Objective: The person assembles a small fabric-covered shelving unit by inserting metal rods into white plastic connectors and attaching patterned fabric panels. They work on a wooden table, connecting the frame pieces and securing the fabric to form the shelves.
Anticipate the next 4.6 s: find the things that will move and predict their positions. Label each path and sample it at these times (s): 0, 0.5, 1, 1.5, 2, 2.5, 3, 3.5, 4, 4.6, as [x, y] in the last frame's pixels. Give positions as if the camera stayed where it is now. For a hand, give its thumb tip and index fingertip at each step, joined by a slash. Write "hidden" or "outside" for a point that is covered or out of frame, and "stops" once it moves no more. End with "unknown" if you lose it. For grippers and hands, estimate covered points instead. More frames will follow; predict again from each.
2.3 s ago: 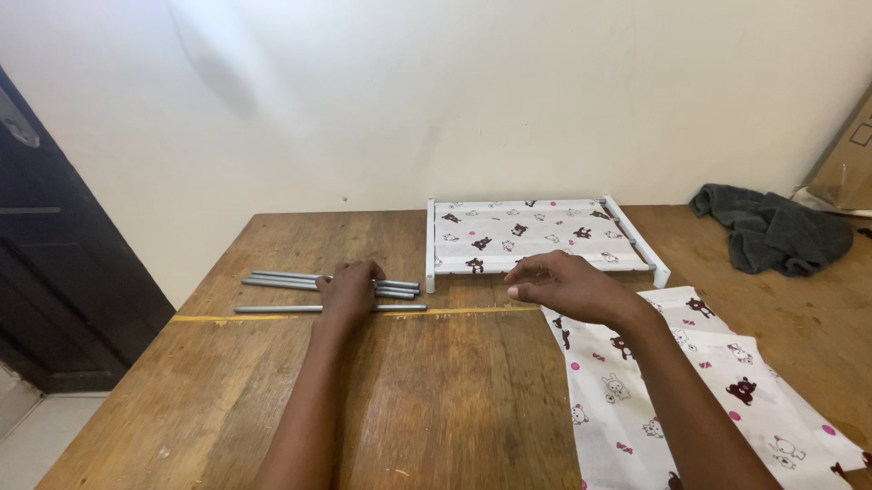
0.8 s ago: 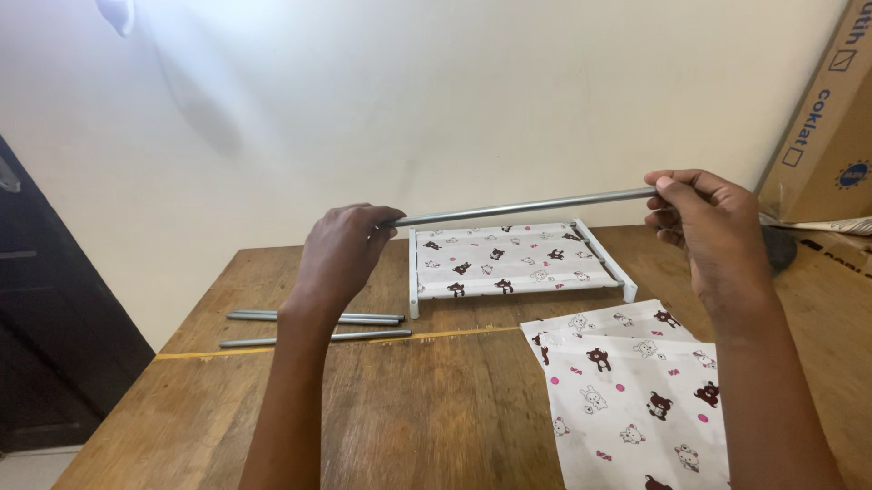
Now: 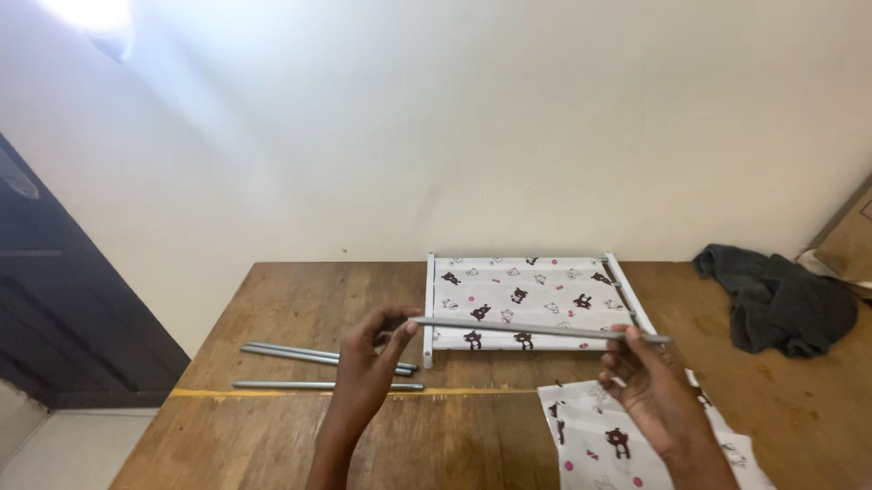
silver metal rod: [540, 329] [671, 113] hidden hidden hidden hidden hidden hidden hidden hidden
left hand: [413, 325]/[416, 318] [371, 276]/[366, 256] [51, 337]/[76, 337] unknown
right hand: [628, 328]/[611, 329] [662, 242]/[647, 233] [438, 222]/[433, 215] outside unknown

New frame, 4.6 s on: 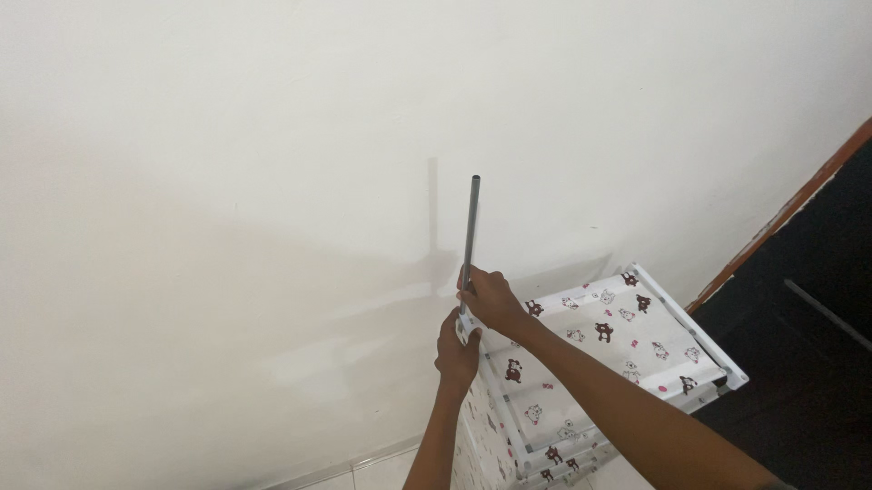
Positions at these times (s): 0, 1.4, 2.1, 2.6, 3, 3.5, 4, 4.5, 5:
silver metal rod: [470, 245] [502, 248] [489, 262] stops
left hand: [477, 331]/[455, 310] [499, 329]/[491, 321] outside unknown
right hand: [461, 294]/[465, 288] [564, 318]/[557, 314] outside unknown

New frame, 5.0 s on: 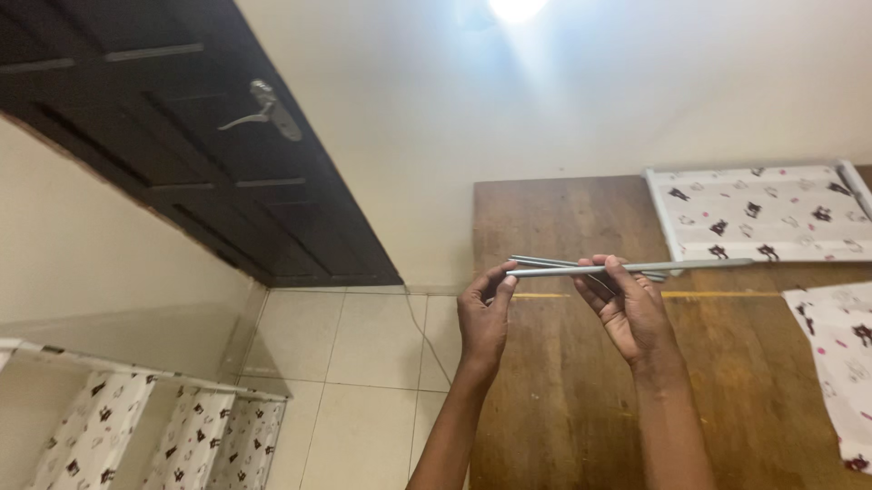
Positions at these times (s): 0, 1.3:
silver metal rod: [629, 268] outside
left hand: [511, 278]/[515, 263] outside
right hand: [613, 260]/[600, 262] outside

